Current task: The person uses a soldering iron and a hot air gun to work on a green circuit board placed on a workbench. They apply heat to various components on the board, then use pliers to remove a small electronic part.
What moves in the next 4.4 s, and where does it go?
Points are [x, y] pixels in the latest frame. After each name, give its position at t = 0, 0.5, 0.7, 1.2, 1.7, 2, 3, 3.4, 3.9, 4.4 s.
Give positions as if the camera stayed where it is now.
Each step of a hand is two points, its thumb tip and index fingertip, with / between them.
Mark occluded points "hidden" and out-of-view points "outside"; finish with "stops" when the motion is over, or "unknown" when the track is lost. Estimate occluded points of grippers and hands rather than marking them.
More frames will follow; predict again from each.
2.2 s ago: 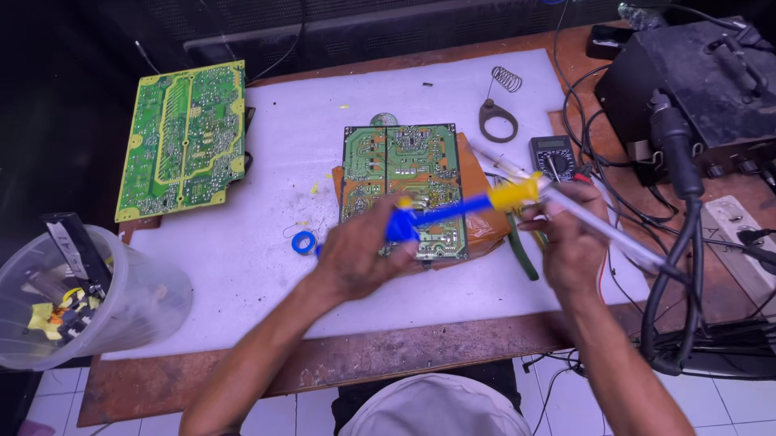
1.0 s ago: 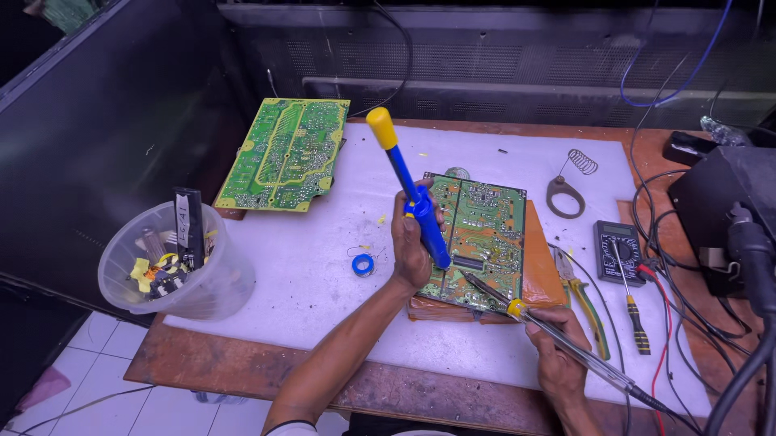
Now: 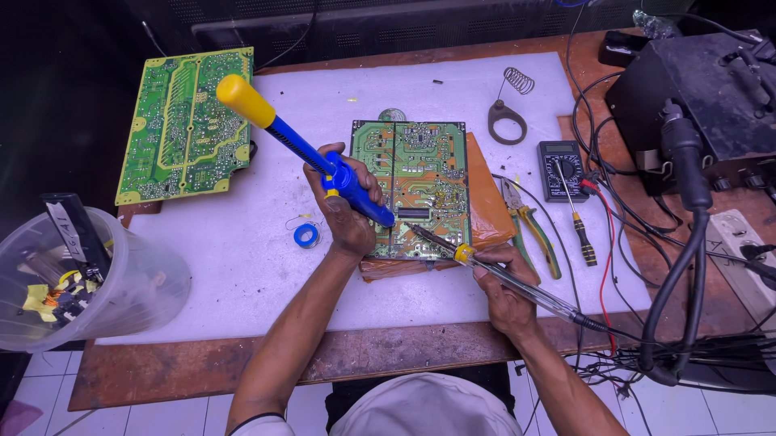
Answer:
blue and yellow desoldering pump: [338, 176] [338, 175] [337, 176] [335, 175] [334, 175] [333, 169] [384, 178] [358, 173] [412, 288] [438, 298]
soldering iron with yellow collar: [481, 264] [483, 265] [482, 266] [484, 266] [482, 266] [483, 265] [509, 275] [562, 242] [516, 253] [506, 254]
left hand: [327, 200]/[337, 147] [329, 199]/[338, 149] [328, 199]/[337, 149] [323, 199]/[334, 149] [321, 199]/[333, 149] [319, 193]/[333, 145] [385, 200]/[396, 158] [389, 207]/[363, 157] [407, 273]/[426, 271] [449, 286]/[472, 283]
right hand: [479, 268]/[482, 260] [481, 268]/[482, 262] [480, 268]/[482, 261] [482, 268]/[484, 263] [480, 270]/[482, 263] [480, 267]/[481, 262] [516, 275]/[513, 271] [559, 249]/[567, 225] [544, 287]/[506, 252] [521, 278]/[494, 246]

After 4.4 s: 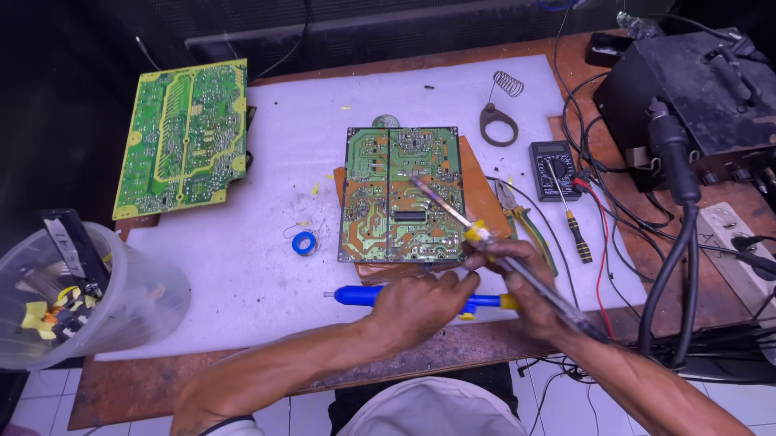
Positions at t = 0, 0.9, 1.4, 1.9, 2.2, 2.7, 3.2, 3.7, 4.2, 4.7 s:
blue and yellow desoldering pump: [434, 299] [317, 173] [310, 172] [305, 176] stops
soldering iron with yellow collar: [498, 253] [498, 264] [481, 275] stops
left hand: [444, 287]/[467, 283] [325, 186]/[332, 146] [289, 189]/[312, 144] [289, 197]/[312, 150] [289, 197]/[311, 152] [286, 199]/[310, 151] stops
right hand: [514, 275]/[486, 245] [492, 268]/[492, 249] [479, 277]/[476, 263] stops

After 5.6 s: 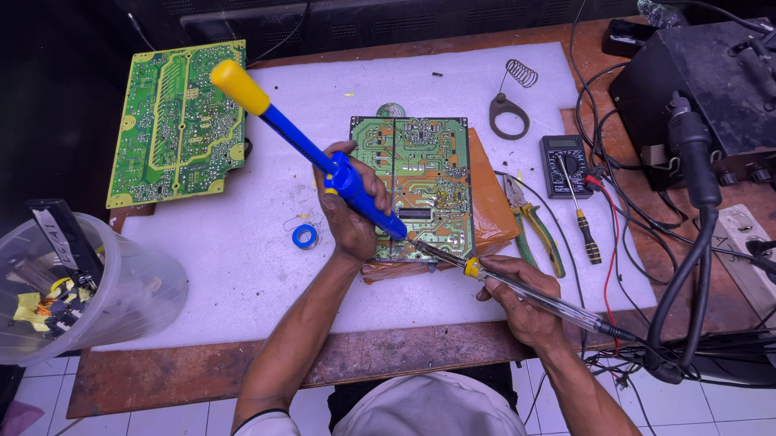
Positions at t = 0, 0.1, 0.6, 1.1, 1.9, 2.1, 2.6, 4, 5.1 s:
blue and yellow desoldering pump: [339, 174] [362, 191] [356, 191] [411, 296] [453, 290] [449, 265] [246, 163] [337, 157] [340, 158]
soldering iron with yellow collar: [490, 276] [495, 279] [589, 248] [532, 266] [513, 242] [603, 217] [439, 225] [507, 274] [493, 278]
left hand: [321, 197]/[350, 146] [353, 211]/[376, 164] [391, 219]/[368, 171] [403, 278]/[423, 275] [482, 268]/[498, 277] [462, 250]/[455, 250] [266, 143]/[268, 126] [320, 173]/[340, 129] [327, 176]/[345, 132]
right hand: [488, 280]/[485, 264] [493, 282]/[486, 268] [586, 262]/[595, 237] [572, 295]/[530, 258] [534, 258]/[502, 229] [623, 240]/[607, 210] [410, 258]/[428, 219] [503, 279]/[499, 264] [490, 285]/[487, 275]

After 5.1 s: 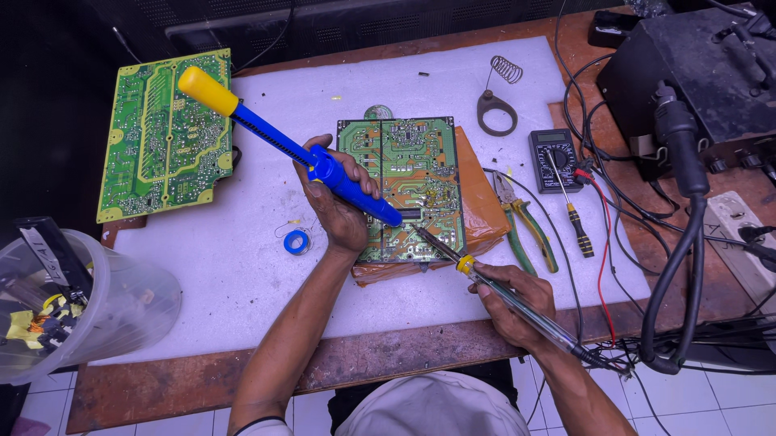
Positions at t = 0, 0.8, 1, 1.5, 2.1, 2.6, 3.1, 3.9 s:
blue and yellow desoldering pump: [320, 165] [323, 165] [324, 163] [333, 161] [332, 160] [376, 184] [398, 266] [420, 332]
soldering iron with yellow collar: [481, 277] [479, 286] [479, 286] [481, 285] [480, 285] [521, 298] [578, 265] [475, 290]
left hand: [306, 184]/[324, 139] [309, 184]/[327, 139] [310, 183]/[329, 137] [318, 178]/[336, 134] [317, 178]/[337, 133] [380, 205]/[389, 165] [407, 270]/[407, 250] [458, 323]/[459, 325]
right hand: [479, 285]/[476, 275] [480, 292]/[473, 280] [480, 292]/[473, 282] [479, 292]/[472, 282] [477, 293]/[472, 282] [520, 304]/[517, 283] [579, 286]/[575, 261] [491, 312]/[467, 289]

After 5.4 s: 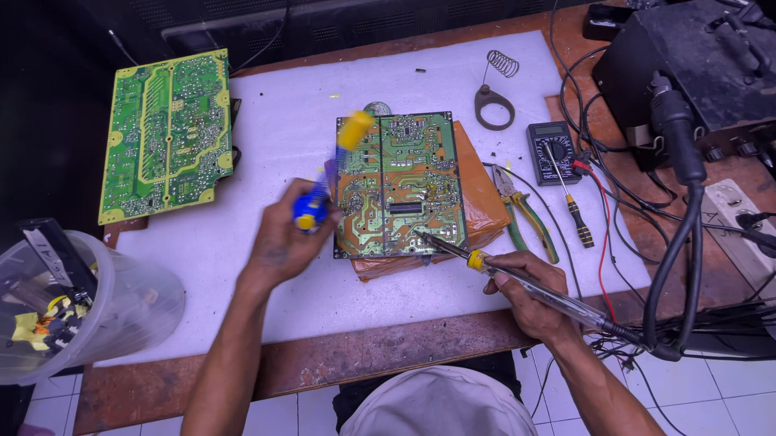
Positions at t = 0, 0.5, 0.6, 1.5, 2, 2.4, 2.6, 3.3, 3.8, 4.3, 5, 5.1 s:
blue and yellow desoldering pump: [313, 207] [388, 219] [391, 219] [389, 219] [308, 197] [415, 296] [417, 302] [317, 194] [324, 169] [328, 171] stops
soldering iron with yellow collar: [495, 269] [494, 280] [494, 283] [496, 281] [510, 273] [527, 235] [517, 236] [501, 271] [493, 284] stops
left hand: [336, 219]/[326, 199] [391, 240]/[391, 208] [397, 240]/[393, 209] [393, 243]/[394, 208] [340, 202]/[305, 185] [441, 326]/[414, 280] [464, 335]/[439, 289] [323, 216]/[325, 167] [318, 189]/[321, 138] [329, 191]/[329, 142] stops
right hand: [497, 273]/[490, 264] [495, 283]/[485, 276] [493, 284]/[485, 276] [497, 284]/[487, 279] [510, 276]/[499, 268] [545, 242]/[532, 227] [525, 250]/[521, 230] [505, 275]/[497, 268] [495, 288]/[487, 277] stops

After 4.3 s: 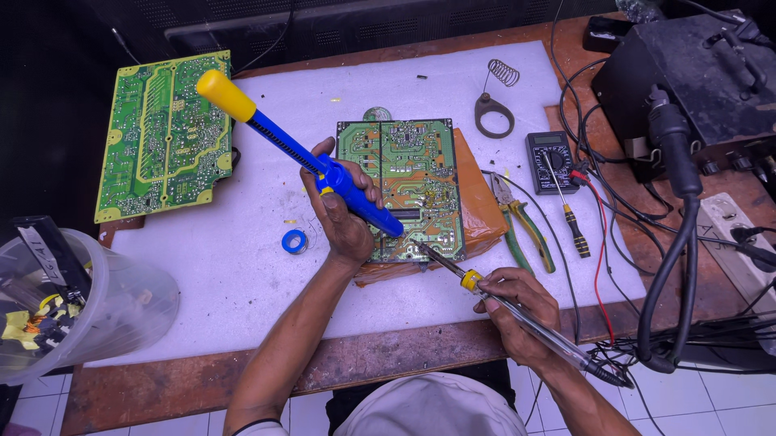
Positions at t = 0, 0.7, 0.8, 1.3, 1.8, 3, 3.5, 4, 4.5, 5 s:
blue and yellow desoldering pump: [329, 176] [329, 177] [330, 176] [340, 177] [378, 206] [302, 198] stops
soldering iron with yellow collar: [489, 293] [485, 291] [485, 292] [486, 291] [510, 304] [462, 217] [485, 121] [472, 151] [452, 224] [453, 241]
green and orange circuit board: [398, 189] [398, 189] [398, 189] [398, 189] [398, 189] [393, 182] [389, 136] [390, 138] [382, 162] [381, 174]
left hand: [329, 196]/[330, 147] [331, 199]/[333, 151] [332, 197]/[334, 151] [340, 199]/[343, 150] [389, 230]/[390, 186] [285, 182]/[278, 164] [384, 194]/[373, 175] [386, 153]/[385, 150] [369, 197]/[381, 194] [361, 219]/[367, 204]
right hand: [492, 300]/[482, 285] [488, 299]/[480, 288] [489, 298]/[481, 289] [490, 298]/[479, 289] [513, 309]/[505, 298] [449, 234]/[449, 219] [444, 139]/[475, 110] [439, 164]/[462, 144] [421, 241]/[441, 224] [427, 267]/[441, 242]

